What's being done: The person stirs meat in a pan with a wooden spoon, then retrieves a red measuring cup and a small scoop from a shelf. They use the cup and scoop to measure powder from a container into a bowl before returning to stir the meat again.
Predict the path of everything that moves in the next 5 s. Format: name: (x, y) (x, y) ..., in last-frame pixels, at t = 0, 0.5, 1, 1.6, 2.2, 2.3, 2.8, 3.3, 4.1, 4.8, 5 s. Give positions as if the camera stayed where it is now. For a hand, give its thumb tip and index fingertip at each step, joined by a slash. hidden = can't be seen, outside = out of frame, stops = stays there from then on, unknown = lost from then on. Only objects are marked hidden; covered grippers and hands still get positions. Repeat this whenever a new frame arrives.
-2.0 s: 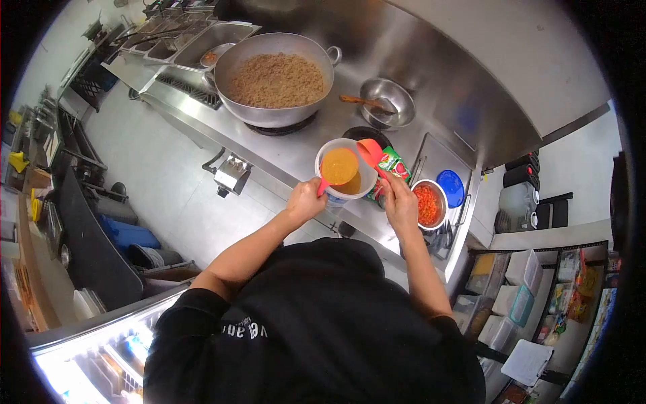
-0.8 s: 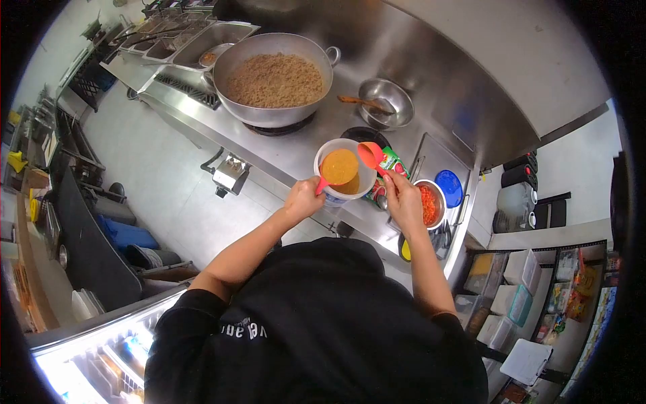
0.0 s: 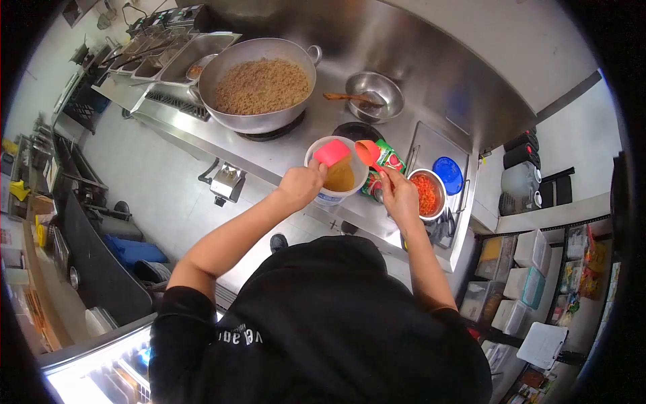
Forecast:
red measuring cup: (332, 154) (331, 165) (319, 156) (317, 148) (428, 162) (448, 159) (449, 166) stops
small red scoop: (368, 154) (366, 154) (362, 151) (332, 173) stops
yellow and gray pot holder: (432, 232) (432, 232) (432, 232) (432, 232) (432, 232) (432, 232) (432, 232) (427, 237) (369, 237) (151, 90) (169, 76)
wooden spoon: (351, 98) (351, 98) (351, 98) (351, 98) (351, 98) (351, 98) (351, 98) (351, 98) (351, 98) (361, 102) (375, 99)
left hand: (316, 178)/(314, 171) (309, 188)/(311, 182) (307, 183)/(305, 179) (323, 178)/(320, 179) (443, 230)/(442, 213) (484, 252)/(485, 238) (527, 310)/(558, 265) (413, 242)/(408, 222) (354, 214)/(354, 209) (159, 98)/(157, 85) (183, 81)/(179, 73)
right hand: (385, 172)/(384, 167) (384, 178)/(384, 171) (381, 172)/(380, 166) (361, 177)/(363, 165) (438, 186)/(429, 185) (454, 180)/(448, 178) (461, 174)/(465, 174) (434, 237)/(440, 231) (369, 225)/(361, 221) (351, 92)/(353, 96) (374, 97)/(371, 97)

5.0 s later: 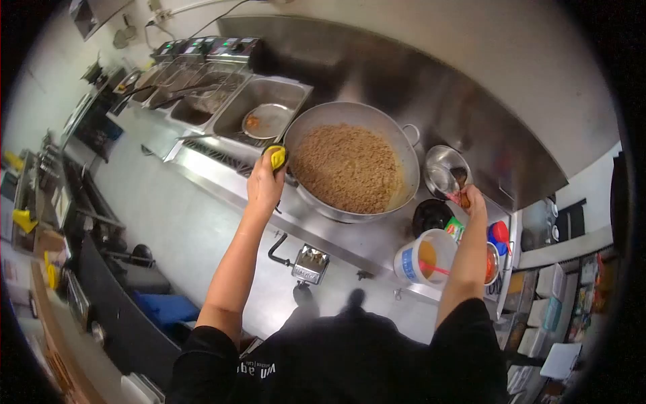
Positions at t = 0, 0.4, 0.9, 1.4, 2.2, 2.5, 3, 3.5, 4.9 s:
wooden spoon: (462, 188) (407, 149) (360, 168) (347, 180) (368, 166) (380, 155) (393, 203) (376, 144) (352, 155)
left hand: (285, 163)/(277, 149) (290, 156)/(277, 161) stops
right hand: (462, 186)/(459, 186) (441, 159)/(440, 157) (394, 170)/(396, 171) (364, 186)/(364, 186) (381, 169)/(381, 165) (395, 162)/(396, 160) (412, 196)/(415, 196) (404, 142)/(405, 143) (368, 156)/(369, 156)

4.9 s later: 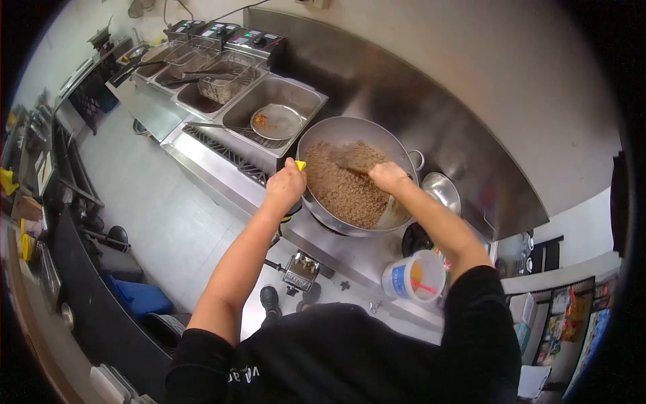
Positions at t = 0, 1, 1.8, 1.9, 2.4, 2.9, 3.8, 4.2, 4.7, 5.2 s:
yellow and gray pot holder: (300, 167) (299, 166) (300, 166) (301, 166) (301, 165) (301, 166) (301, 165) (300, 166) (302, 168) (389, 312)
wooden spoon: (363, 172) (381, 217) (383, 163) (383, 175) (367, 166) (350, 196) (392, 228) (371, 169) (372, 222) (385, 161)
left hand: (303, 168)/(290, 167) (303, 167)/(289, 165) (302, 166)/(289, 164) (304, 168)/(291, 166) (305, 167)/(292, 167) (304, 167)/(292, 167) (304, 165)/(292, 166) (302, 166)/(291, 167) (306, 169)/(293, 169) (439, 331)/(450, 304)
right hand: (377, 175)/(378, 175) (394, 220)/(394, 221) (393, 163)/(394, 163) (395, 178)/(397, 179) (381, 166)/(384, 167) (363, 200)/(365, 201) (409, 229)/(411, 229) (384, 169)/(385, 168) (389, 217)/(391, 219) (397, 165)/(402, 165)

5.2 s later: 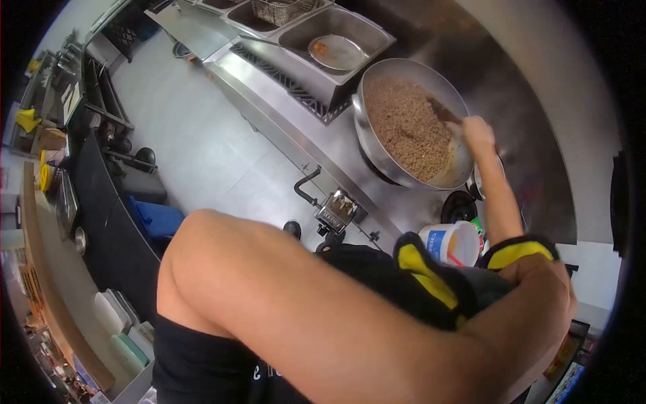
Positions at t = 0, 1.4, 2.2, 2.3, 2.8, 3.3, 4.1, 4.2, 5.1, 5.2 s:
yellow and gray pot holder: (466, 278) (365, 100) (367, 99) (368, 100) (361, 104) (359, 99) (382, 163) (398, 201) (522, 248) (522, 248)
wooden spoon: (450, 116) (453, 184) (454, 184) (431, 176) (464, 102) (451, 93) (436, 112) (433, 128) (470, 157) (470, 158)
left hand: (513, 312)/(532, 284) (370, 97)/(356, 90) (373, 98)/(360, 91) (373, 98)/(360, 91) (374, 101)/(372, 87) (371, 102)/(362, 90) (387, 174)/(387, 154) (402, 205)/(407, 190) outside outside
right hand: (462, 124)/(466, 126) (473, 188)/(474, 187) (473, 189)/(473, 192) (449, 179)/(450, 180) (478, 106)/(478, 107) (460, 97)/(464, 98) (449, 114)/(448, 117) (448, 130)/(447, 133) (482, 189)/(479, 186) (482, 191)/(479, 187)

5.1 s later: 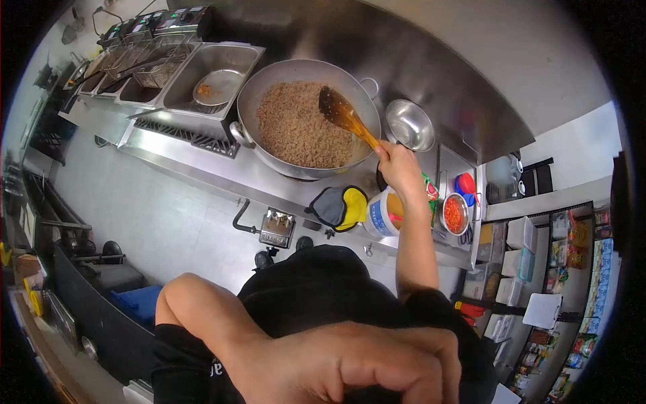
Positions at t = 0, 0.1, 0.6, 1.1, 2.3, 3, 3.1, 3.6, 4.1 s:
yellow and gray pot holder: (339, 207) (339, 207) (339, 207) (340, 205) (237, 120) stops
wooden spoon: (353, 123) (352, 124) (342, 155) (342, 94) (309, 120) (330, 123) (344, 137) (326, 120) (307, 111)
left hand: outside outside (354, 388)/(352, 366) (345, 221)/(354, 209) (242, 122)/(232, 113) (238, 119)/(230, 114) (239, 118)/(230, 113) (241, 119)/(230, 112) (244, 124)/(228, 109)
right hand: (380, 147)/(378, 145) (380, 147)/(378, 146) (380, 159)/(377, 156) (363, 89)/(365, 91) (324, 127)/(327, 131) (347, 125)/(349, 126) (362, 132)/(364, 133) (332, 122)/(340, 119) (314, 112)/(323, 110)

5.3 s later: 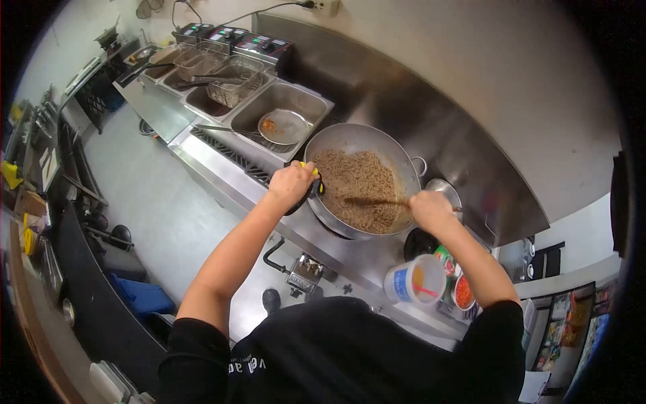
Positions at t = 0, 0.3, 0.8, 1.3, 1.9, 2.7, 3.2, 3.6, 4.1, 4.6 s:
wooden spoon: (389, 202) (365, 205) (382, 222) (398, 177) (403, 181) (389, 203) (384, 208) (386, 204) (392, 212) (381, 174)
right hand: (416, 207)/(417, 208) (379, 207)/(379, 209) (397, 222)/(398, 224) (411, 169)/(413, 169) (416, 182)/(417, 182) (403, 212)/(404, 212) (400, 216)/(399, 217) (397, 208)/(398, 208) (415, 203)/(417, 203) (396, 168)/(396, 170)

